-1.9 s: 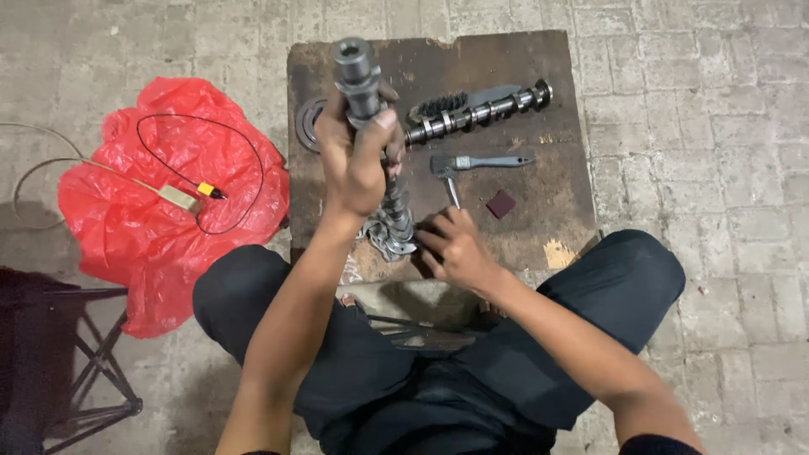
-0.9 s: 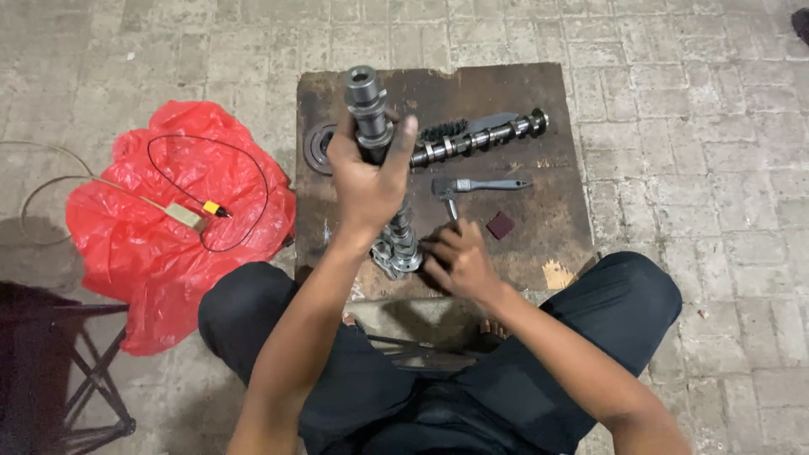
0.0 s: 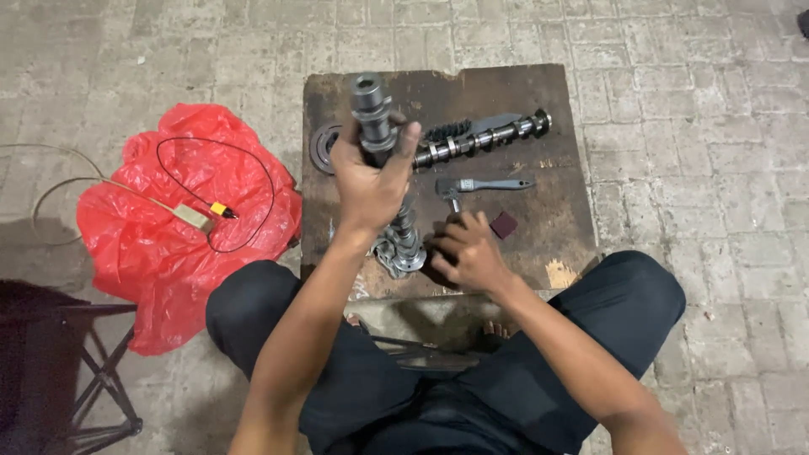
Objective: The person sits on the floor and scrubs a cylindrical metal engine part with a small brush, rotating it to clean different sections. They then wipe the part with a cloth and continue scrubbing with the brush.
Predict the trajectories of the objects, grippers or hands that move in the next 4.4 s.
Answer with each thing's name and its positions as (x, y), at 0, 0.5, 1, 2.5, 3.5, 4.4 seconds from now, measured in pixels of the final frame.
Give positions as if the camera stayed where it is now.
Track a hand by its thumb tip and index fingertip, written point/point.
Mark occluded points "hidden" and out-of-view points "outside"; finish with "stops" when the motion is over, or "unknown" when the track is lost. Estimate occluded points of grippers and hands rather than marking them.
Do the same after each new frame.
dull grey metal camshaft: (391, 187) (397, 183) (395, 178) (372, 171) (374, 170) (439, 195)
small dark scouring pad: (440, 246) (467, 224) (469, 226) (434, 253) (436, 244) (490, 223)
left hand: (416, 123)/(406, 126) (424, 141)/(409, 106) (412, 150)/(371, 130) (372, 101)/(361, 93) (380, 110)/(365, 93) (487, 169)/(464, 157)
right hand: (429, 253)/(433, 245) (462, 218)/(460, 215) (462, 222)/(461, 220) (422, 270)/(431, 264) (427, 249)/(427, 242) (479, 231)/(494, 221)

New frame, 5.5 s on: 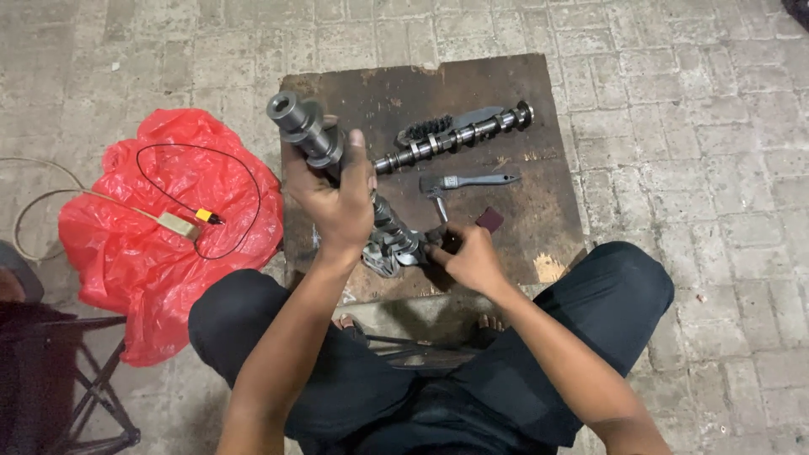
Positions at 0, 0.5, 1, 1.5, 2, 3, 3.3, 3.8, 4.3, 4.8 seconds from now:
dull grey metal camshaft: (356, 190) (359, 194) (370, 197) (364, 192) (354, 191) (378, 202) (372, 208) (361, 192) (373, 198) (365, 192)
small dark scouring pad: (442, 240) (437, 241) (430, 243) (428, 250) (423, 247) (419, 245) (435, 259) (439, 228) (429, 222) (426, 230)
left hand: (351, 136)/(338, 120) (357, 139)/(341, 122) (385, 145)/(373, 131) (370, 139)/(366, 127) (358, 130)/(359, 126) (418, 171)/(406, 171) (404, 151)/(399, 193) (393, 163)/(381, 179) (411, 170)/(395, 182) (400, 167)/(385, 183)
right hand: (430, 253)/(437, 247) (425, 255)/(426, 251) (423, 249)/(424, 247) (421, 260)/(427, 252) (414, 249)/(420, 244) (410, 250)/(419, 239) (425, 274)/(427, 264) (445, 236)/(450, 239) (419, 235)/(424, 217) (417, 242)/(426, 236)

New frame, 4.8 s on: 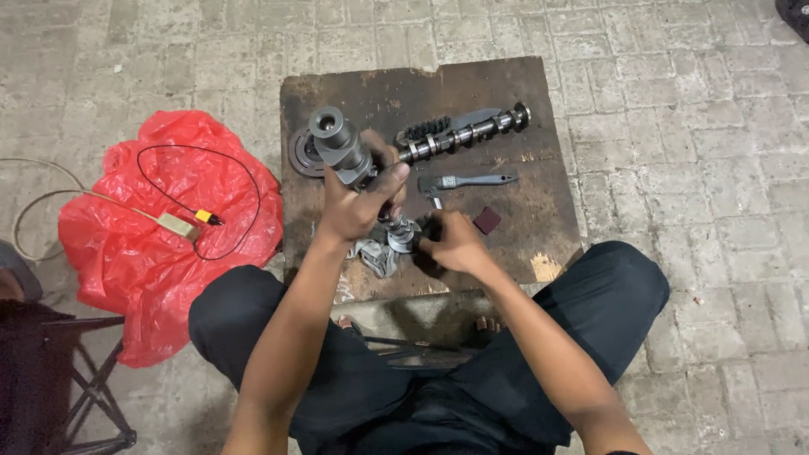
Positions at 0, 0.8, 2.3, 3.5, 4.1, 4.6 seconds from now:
dull grey metal camshaft: (370, 187) (398, 187) (409, 197) (402, 187) (404, 181) (405, 189)
small dark scouring pad: (429, 229) (431, 231) (432, 238) (433, 242) (432, 235) (436, 244)
left hand: (404, 163)/(390, 178) (440, 165)/(425, 190) (452, 162)/(431, 194) (442, 149)/(428, 183) (445, 166)/(433, 152) (447, 156)/(429, 188)
right hand: (420, 240)/(428, 235) (421, 240)/(431, 236) (427, 247)/(433, 242) (425, 257)/(428, 252) (418, 246)/(428, 247) (423, 254)/(433, 257)

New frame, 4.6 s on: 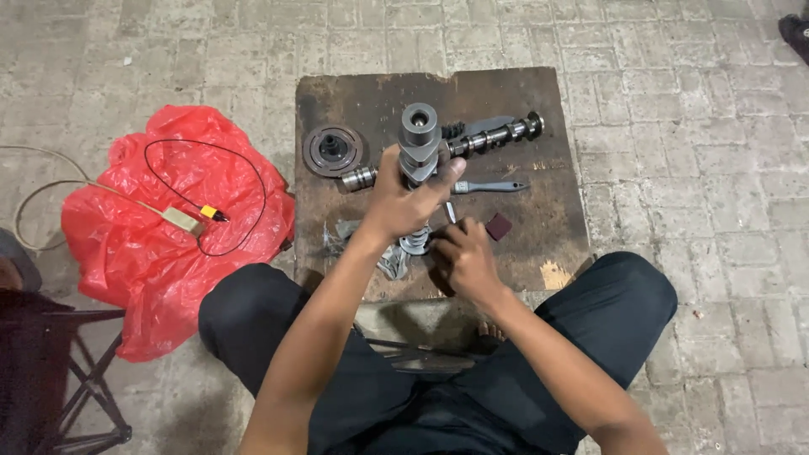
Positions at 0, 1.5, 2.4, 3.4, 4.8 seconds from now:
left hand: (461, 153)/(441, 186) (459, 151)/(445, 176) (452, 147)/(438, 170) (452, 151)/(441, 181) (454, 159)/(439, 143)
right hand: (426, 252)/(436, 256) (436, 247)/(445, 244) (444, 248)/(446, 241) (424, 254)/(435, 257) (421, 256)/(435, 254)

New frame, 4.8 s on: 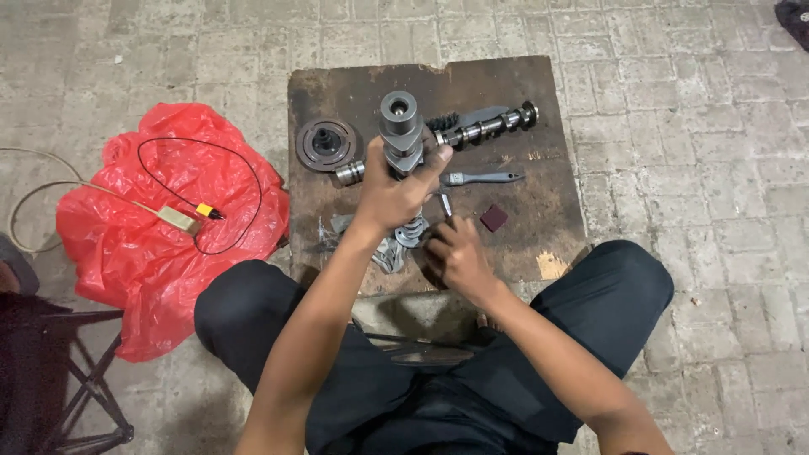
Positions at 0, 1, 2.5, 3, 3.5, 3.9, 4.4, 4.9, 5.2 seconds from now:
dull grey metal camshaft: (406, 177) (391, 189) (401, 190) (403, 192) (403, 192) (396, 189) stops
small dark scouring pad: (434, 238) (484, 212) (428, 256) (428, 261) (423, 263) (434, 256) (436, 243) stops
left hand: (446, 157)/(431, 141) (439, 170)/(423, 179) (443, 180)/(434, 188) (446, 179)/(438, 181) (444, 182)/(438, 184) (436, 174)/(430, 182) (446, 176)/(439, 182) stops
right hand: (417, 255)/(430, 253) (472, 214)/(480, 206) (430, 263)/(421, 263) (429, 268)/(423, 273) (429, 270)/(424, 279) (429, 264)/(429, 267) (432, 249)/(424, 245) (437, 255)/(425, 241) (440, 256)/(429, 244)

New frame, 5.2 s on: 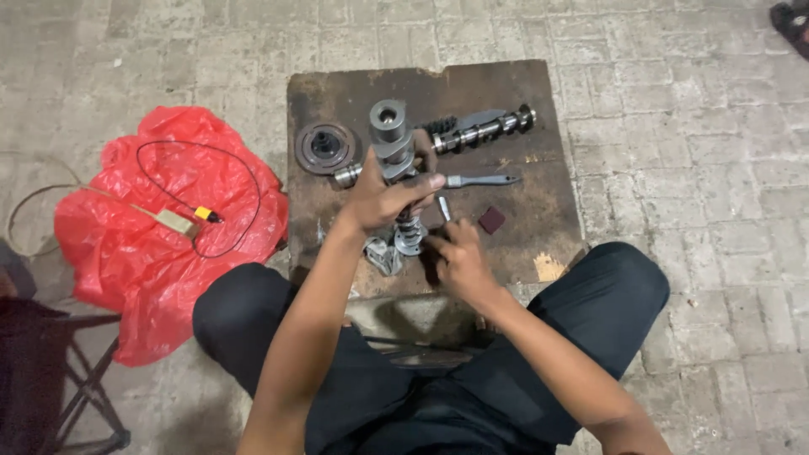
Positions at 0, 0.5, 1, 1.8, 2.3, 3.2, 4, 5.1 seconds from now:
dull grey metal camshaft: (399, 185) (394, 179) (393, 177) (381, 192) (363, 177) (376, 182) (377, 184) (409, 206)
left hand: (444, 171)/(435, 180) (420, 152)/(422, 168) (414, 153)/(416, 164) (410, 190)/(412, 188) (383, 167)/(386, 168) (400, 173)/(403, 177) (403, 177)/(410, 172) (457, 172)/(437, 203)
right hand: (439, 256)/(428, 245) (423, 245)/(420, 238) (423, 239)/(423, 226) (425, 257)/(429, 246) (422, 260)/(434, 228) (410, 257)/(415, 241) (410, 245)/(417, 227) (417, 247)/(419, 232)

